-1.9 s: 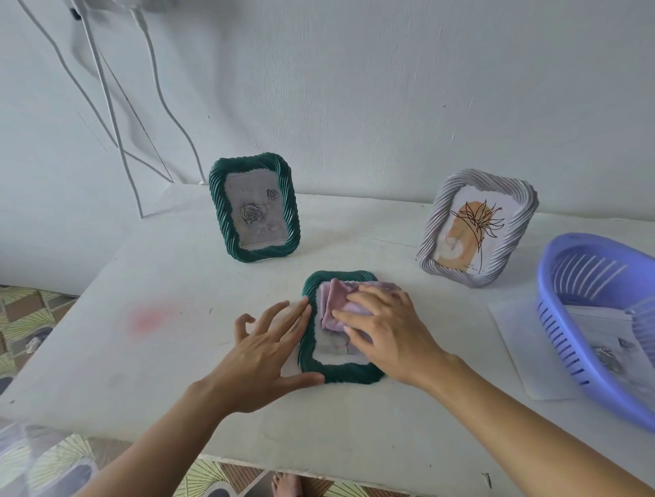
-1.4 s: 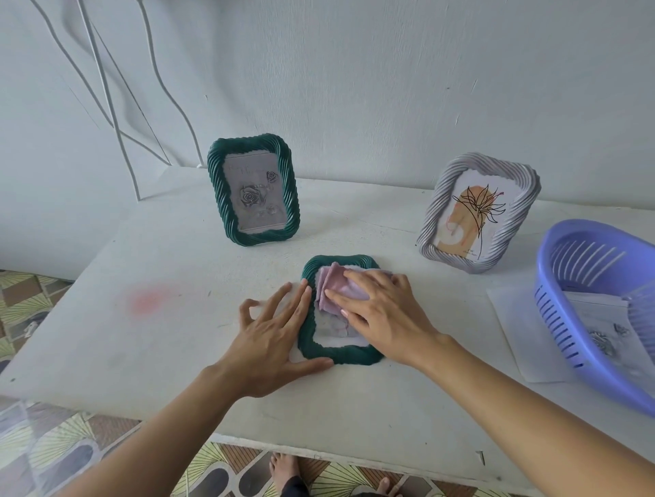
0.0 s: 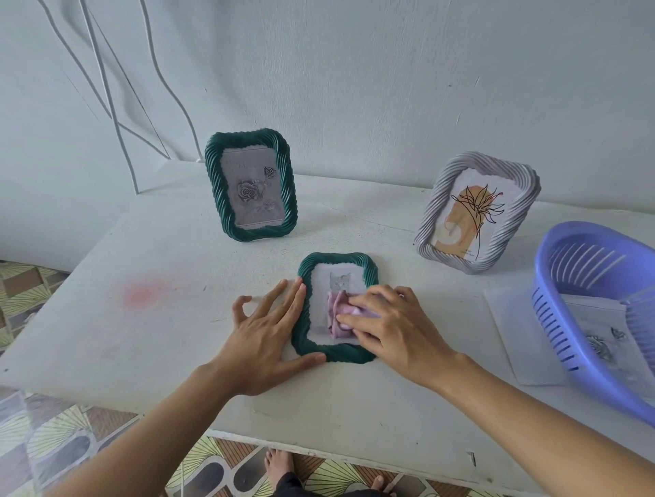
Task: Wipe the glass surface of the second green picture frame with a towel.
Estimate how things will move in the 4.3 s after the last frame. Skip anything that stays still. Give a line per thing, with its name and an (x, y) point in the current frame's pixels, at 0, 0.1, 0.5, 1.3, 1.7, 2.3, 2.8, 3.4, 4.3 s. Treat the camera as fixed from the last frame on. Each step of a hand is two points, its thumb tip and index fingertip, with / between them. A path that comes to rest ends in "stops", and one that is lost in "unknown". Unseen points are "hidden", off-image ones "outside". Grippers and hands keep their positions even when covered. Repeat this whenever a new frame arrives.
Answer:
pink-purple cloth towel: (343, 314) (345, 302) (336, 269) (327, 331) (348, 284) (319, 267) (335, 323) (357, 269) (320, 273)
left hand: (324, 351)/(304, 280) (323, 352)/(303, 280) (323, 351)/(305, 280) (325, 353)/(303, 281) (324, 352)/(304, 280) (325, 352)/(305, 278) (325, 354)/(304, 282) (325, 352)/(305, 279) (314, 260)/(325, 269)
right hand: (357, 325)/(343, 319) (360, 317)/(347, 307) (348, 281)/(342, 275) (345, 335)/(334, 339) (365, 298)/(351, 286) (329, 285)/(322, 271) (344, 335)/(332, 327) (371, 281)/(355, 264) (346, 238)/(314, 259)

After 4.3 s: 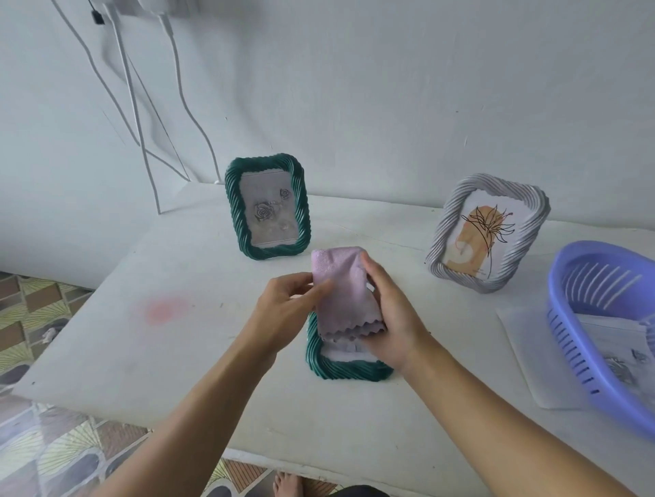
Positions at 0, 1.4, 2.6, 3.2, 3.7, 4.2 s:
pink-purple cloth towel: (344, 293) (239, 326) (220, 309) stops
green picture frame with cat drawing: (348, 346) (348, 346) (351, 324) (364, 290) (368, 237) (372, 204)
left hand: (329, 278)/(339, 287) (213, 321)/(218, 291) (320, 299)/(308, 282) (320, 276)/(322, 264) (330, 218)/(336, 212) (338, 202)/(339, 173)
right hand: (360, 257)/(329, 278) (244, 309)/(248, 300) (381, 297)/(396, 283) (389, 259)/(392, 246) (398, 213)/(402, 205) (405, 186)/(408, 178)

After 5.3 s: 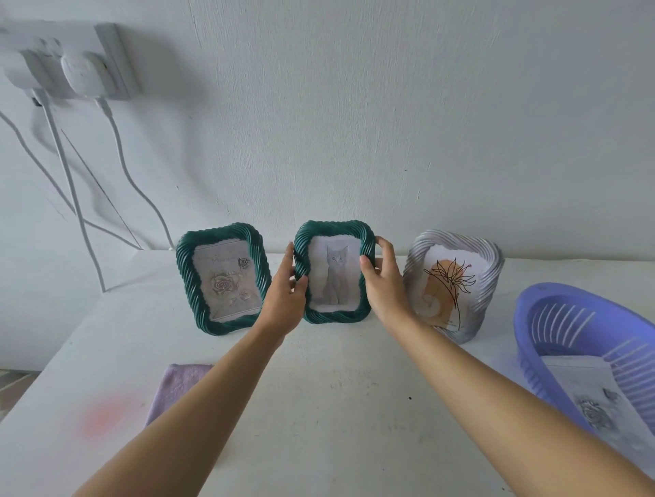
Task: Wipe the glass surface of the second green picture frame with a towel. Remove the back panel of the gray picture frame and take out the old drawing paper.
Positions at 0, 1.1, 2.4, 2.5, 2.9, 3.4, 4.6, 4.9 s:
gray picture frame: (453, 285) (453, 285) (361, 372) (350, 377) (355, 369) (366, 377) (307, 412) (322, 410)
brown cardboard back panel: hidden hidden hidden hidden hidden hidden (306, 418) (321, 416)
drawing paper with orange flower print: (451, 287) (451, 287) (361, 369) (350, 375) (352, 369) (361, 376) hidden hidden
left hand: (303, 277)/(292, 240) (431, 271)/(423, 245) (306, 361)/(313, 324) (299, 366)/(306, 334) (306, 372)/(307, 336) (338, 352)/(336, 330) (276, 392)/(273, 362) (290, 396)/(278, 369)
right hand: (365, 255)/(372, 238) (504, 277)/(512, 254) (407, 333)/(408, 326) (395, 333)/(396, 326) (384, 320)/(381, 324) (378, 328)/(385, 332) (314, 391)/(321, 352) (330, 391)/(331, 362)

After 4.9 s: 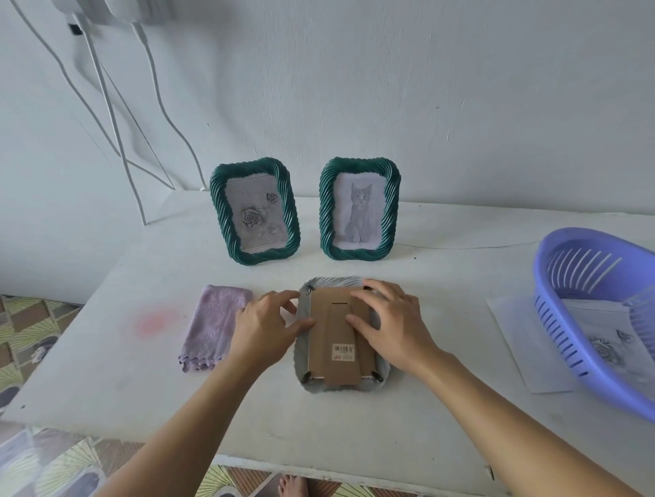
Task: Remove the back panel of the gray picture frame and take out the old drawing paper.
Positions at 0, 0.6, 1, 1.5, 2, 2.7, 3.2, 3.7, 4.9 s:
left hand: (313, 316)/(302, 295) (323, 308)/(336, 292) (344, 324)/(336, 301) (346, 325)/(336, 299) (312, 300)/(324, 290) (315, 288)/(316, 282) (314, 281)/(314, 280) (317, 300)/(317, 289) (318, 382)/(316, 380)
right hand: (349, 314)/(351, 291) (374, 292)/(366, 280) (375, 290)/(367, 286) (377, 291)/(372, 288) (342, 311)/(342, 300) (341, 309)/(338, 297) (341, 311)/(339, 300) (335, 315)/(336, 296) (332, 331)/(338, 296)

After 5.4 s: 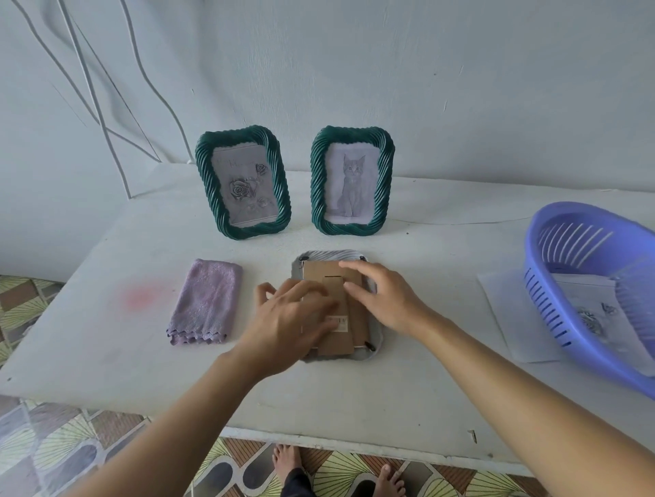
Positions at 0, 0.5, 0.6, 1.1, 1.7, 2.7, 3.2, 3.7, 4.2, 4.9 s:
brown cardboard back panel: (335, 306) (336, 306) (336, 305) (338, 306) (338, 308) (333, 305) (332, 306) (333, 301) (347, 281) (427, 259)
left hand: (335, 318)/(336, 305) (331, 322)/(336, 301) (331, 321)/(335, 300) (333, 327)/(337, 300) (333, 326)/(338, 300) (314, 305)/(305, 288) (316, 315)/(305, 286) (309, 295)/(301, 272) (333, 285)/(316, 245) (434, 265)/(426, 244)
right hand: (345, 285)/(339, 264) (365, 349)/(369, 342) (364, 349)/(370, 342) (365, 349)/(365, 341) (364, 351)/(361, 339) (340, 297)/(351, 289) (331, 299)/(350, 306) (333, 308)/(346, 286) (354, 282)/(363, 264) (446, 234)/(423, 241)

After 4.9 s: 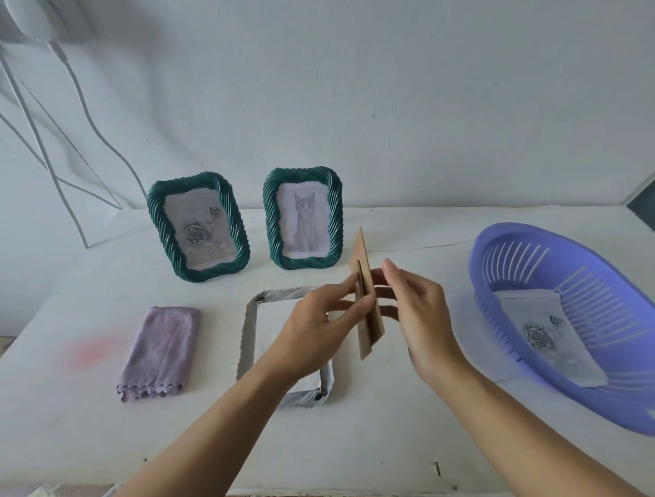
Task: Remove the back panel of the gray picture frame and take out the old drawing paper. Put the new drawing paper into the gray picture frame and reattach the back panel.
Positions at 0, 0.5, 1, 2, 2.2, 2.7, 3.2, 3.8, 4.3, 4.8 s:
brown cardboard back panel: (365, 293) (379, 296) (373, 307) stops
drawing paper with orange flower print: (280, 338) (280, 338) (280, 338) (280, 338) (280, 338) (274, 343) (268, 342) (289, 323) (356, 315) (429, 322)
left hand: (375, 297)/(371, 276) (362, 300)/(364, 264) (358, 318)/(356, 302) (298, 310)/(301, 296) (272, 323)/(268, 300) (278, 332)/(273, 294) (275, 334)/(270, 298) (266, 316)/(262, 276) (314, 308)/(318, 286) (374, 314)/(380, 293)
right hand: (385, 265)/(366, 274) (375, 300)/(391, 272) (382, 315)/(389, 296) (350, 314)/(348, 305) (308, 315)/(310, 304) (287, 330)/(297, 297) (293, 321)/(297, 299) (317, 278)/(324, 271) (371, 283)/(367, 269) (468, 305)/(470, 268)

